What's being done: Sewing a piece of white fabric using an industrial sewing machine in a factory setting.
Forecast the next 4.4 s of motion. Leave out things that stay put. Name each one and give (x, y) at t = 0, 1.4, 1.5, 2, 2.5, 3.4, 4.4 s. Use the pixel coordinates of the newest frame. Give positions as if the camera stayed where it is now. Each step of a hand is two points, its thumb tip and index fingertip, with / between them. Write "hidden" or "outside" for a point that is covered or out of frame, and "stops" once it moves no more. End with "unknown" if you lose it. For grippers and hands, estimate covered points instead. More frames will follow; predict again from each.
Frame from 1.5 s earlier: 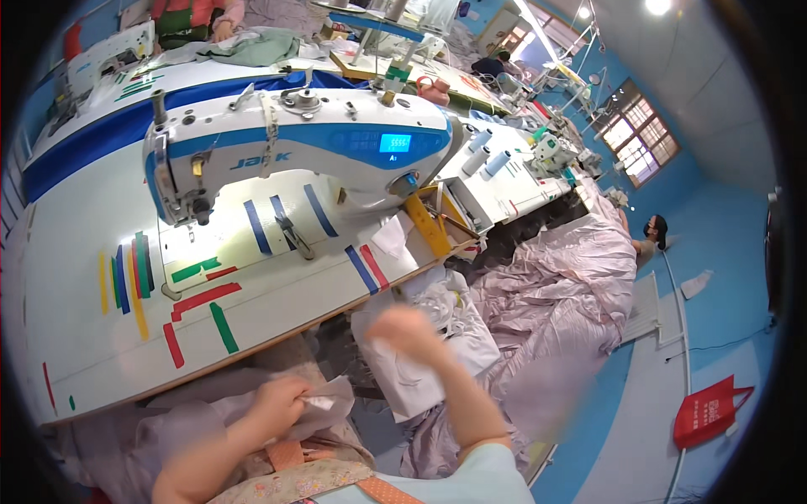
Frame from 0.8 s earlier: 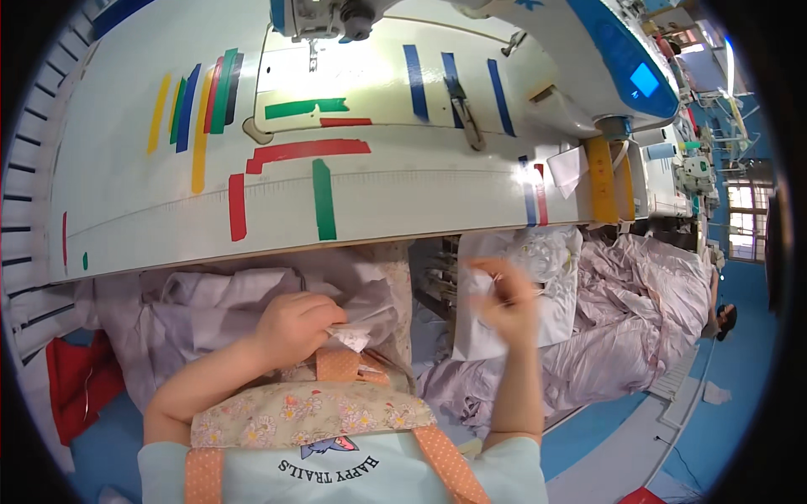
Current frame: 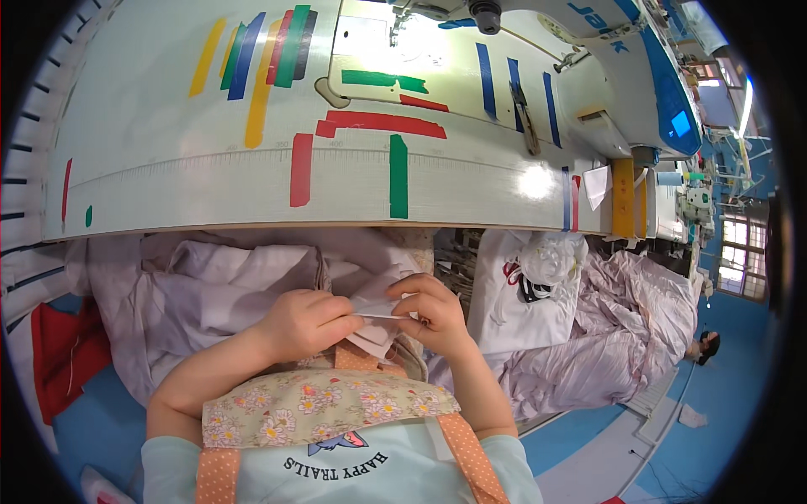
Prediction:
dark-handled awl: (422, 320) (432, 309) (433, 309) (435, 312) (441, 308) (440, 316) (441, 292)
left hand: (343, 332)/(357, 323) (342, 315)/(351, 306) (343, 315)/(351, 306) (347, 319)/(351, 312) (350, 323)/(362, 316) (355, 314)/(355, 308) (353, 311)/(362, 304)
right hand: (395, 318)/(397, 310) (399, 306)/(401, 301) (401, 304)/(403, 300) (405, 306)/(411, 301) (411, 306)/(414, 301) (403, 331)/(401, 298) (422, 284)/(408, 279)

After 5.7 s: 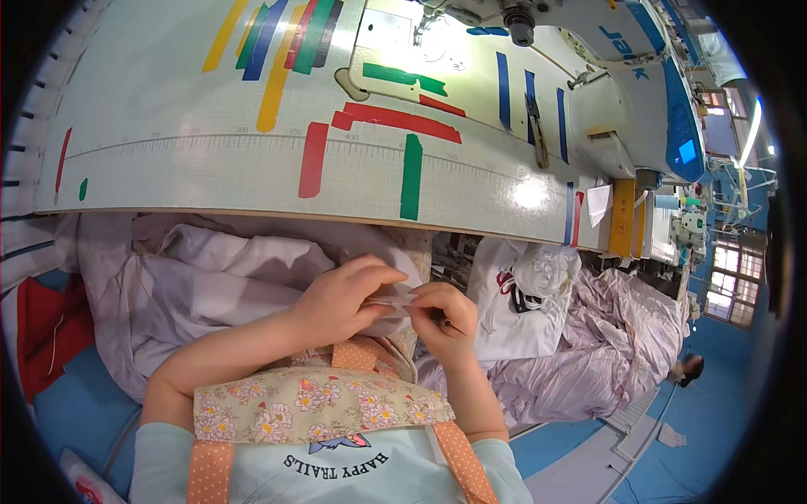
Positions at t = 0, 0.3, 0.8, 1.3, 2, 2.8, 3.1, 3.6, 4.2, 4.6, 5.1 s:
large pale lilac-white fabric piece: (246, 282) (245, 283) (309, 297) (284, 283) (273, 286) stops
dark-handled awl: (444, 323) (448, 328) (499, 321) (516, 319) (531, 299) (536, 305) (533, 304) (531, 312) (529, 312) stops
left hand: (388, 309)/(393, 285) (385, 316)/(387, 301) (326, 306)/(326, 285) (272, 319)/(269, 304) (268, 337)/(261, 328) (273, 316)/(265, 310) (260, 313)/(258, 306) (278, 314)/(269, 312) (285, 345)/(275, 329) (277, 339)/(272, 330) (252, 327)/(255, 320)
right hand: (409, 308)/(417, 303) (417, 311)/(419, 299) (467, 297)/(463, 295) (495, 296)/(496, 294) (518, 281)/(520, 276) (522, 286)/(525, 278) (520, 285)/(525, 278) (517, 293)/(521, 288) (517, 295)/(521, 288) (516, 295)/(519, 288) (509, 293)/(511, 286)

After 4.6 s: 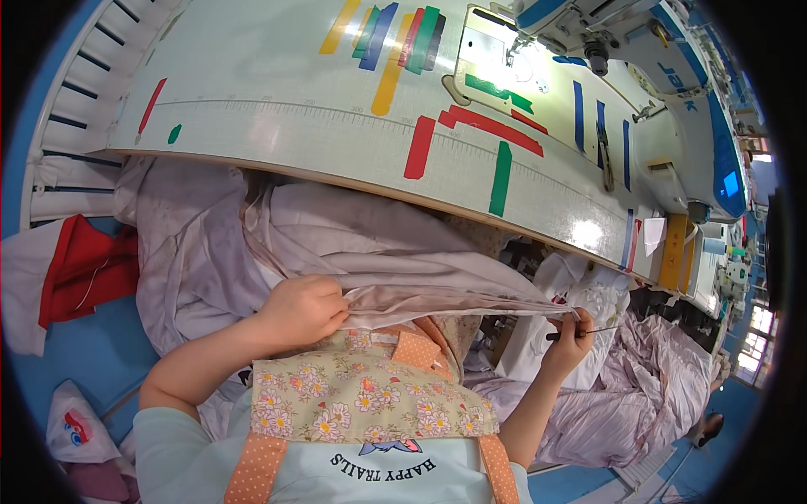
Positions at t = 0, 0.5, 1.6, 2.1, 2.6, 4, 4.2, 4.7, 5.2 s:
large pale lilac-white fabric piece: (347, 271) (345, 268) (388, 265) (459, 283) (466, 232) (434, 210) (428, 217) (427, 219) (420, 225)
dark-handled awl: (577, 334) (573, 332) (575, 333) (619, 308) (636, 259) (497, 258) (473, 233) (473, 234) (468, 217)
left hand: (339, 317)/(337, 308) (318, 300)/(323, 294) (290, 254)/(291, 252) (392, 216)/(393, 213) (408, 166)/(409, 164) (415, 187)/(446, 177) (417, 187)/(447, 175) (418, 187)/(447, 176) (424, 186)/(428, 170)
right hand: (569, 315)/(572, 309) (562, 314)/(565, 307) (566, 313)/(573, 308) (608, 294)/(611, 292) (622, 250)/(625, 252) (512, 272)/(515, 223) (477, 264)/(474, 210) (477, 269)/(474, 219) (480, 270)/(475, 218)

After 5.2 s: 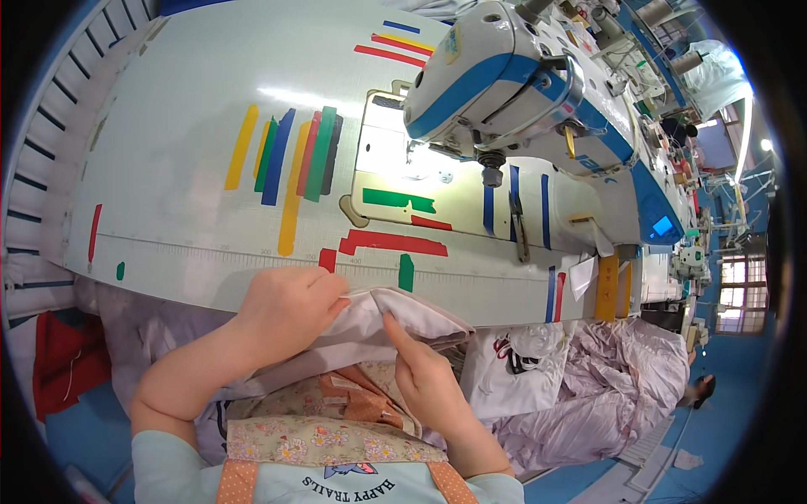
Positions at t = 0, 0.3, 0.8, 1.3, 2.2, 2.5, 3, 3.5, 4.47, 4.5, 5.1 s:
large pale lilac-white fabric piece: (340, 338) (361, 350) (352, 356) (327, 360) (228, 413) (231, 316) (316, 320) (321, 307) (365, 288) (364, 288) (368, 282)
dark-handled awl: (385, 318) (383, 314) (396, 342) (410, 381) (476, 402) (418, 299) (557, 288) (627, 278) hidden hidden hidden
metal thread snips: (518, 229) (518, 229) (518, 229) (518, 229) (518, 229) (518, 229) (518, 229) (518, 229) (562, 209) (564, 205) (565, 199)
left hand: (338, 305)/(338, 293) (355, 334)/(361, 331) (346, 339)/(350, 337) (310, 375)/(305, 371) (79, 350)/(76, 344) (68, 180)/(60, 154) (368, 223)/(369, 216) (373, 210)/(371, 203) (364, 193)/(360, 186) (365, 193)/(361, 186) (386, 191)/(380, 180)
right hand: (402, 361)/(390, 319) (394, 349)/(385, 311) (397, 357)/(396, 323) (407, 385)/(409, 365) (492, 379)/(514, 353) (411, 295)/(420, 254) (417, 298)/(420, 265) (623, 289)/(628, 280) (530, 244)/(532, 225) (537, 240)/(543, 220) (492, 227)/(491, 204)

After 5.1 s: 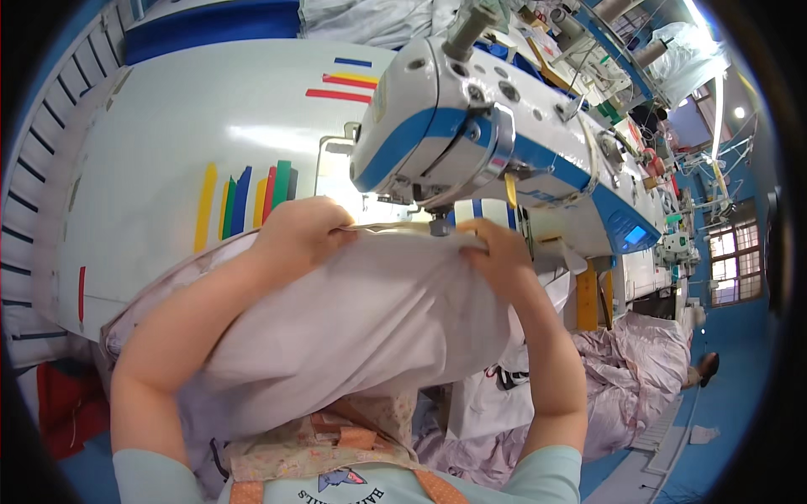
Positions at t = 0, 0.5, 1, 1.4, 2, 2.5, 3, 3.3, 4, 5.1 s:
large pale lilac-white fabric piece: (340, 328) (329, 322) (328, 320) (329, 321) (327, 324) (325, 324) (320, 329) (316, 331) (321, 331) (328, 316)
left hand: (347, 238)/(340, 229) (349, 239)/(339, 227) (345, 240)/(339, 224) (343, 246)/(337, 234) (342, 242)/(333, 233) (328, 246)/(332, 241) (330, 266)/(322, 255) (324, 272)/(315, 267) (332, 269)/(317, 266) (351, 224)/(342, 227)
right hand: (458, 259)/(456, 236) (390, 251)/(393, 233) (391, 253)/(399, 236) (392, 254)/(393, 236) (387, 253)/(391, 241) (378, 259)/(375, 246) (377, 277)/(381, 270) (382, 280)/(388, 274) (401, 279)/(410, 279) (409, 244)/(392, 235)

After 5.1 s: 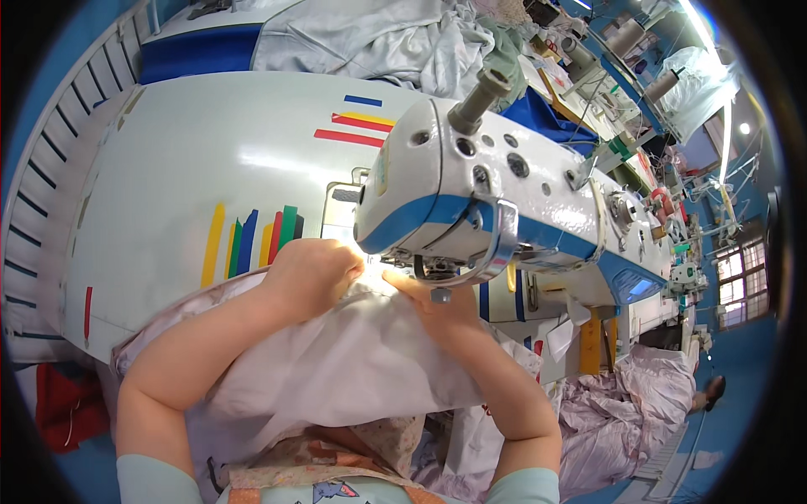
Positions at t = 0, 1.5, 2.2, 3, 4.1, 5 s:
large pale lilac-white fabric piece: (330, 359) (335, 365) (333, 367) (330, 365) (294, 443) (292, 476)
left hand: (356, 273)/(347, 275) (335, 306)/(354, 295) (332, 297)/(346, 283) (338, 292)/(358, 275) (305, 412)/(306, 411) (304, 469)/(288, 465)
right hand: (414, 291)/(397, 280) (430, 282)/(431, 273) (429, 280)/(430, 274) (421, 283)/(425, 274) (415, 412)/(413, 414) (399, 468)/(410, 468)

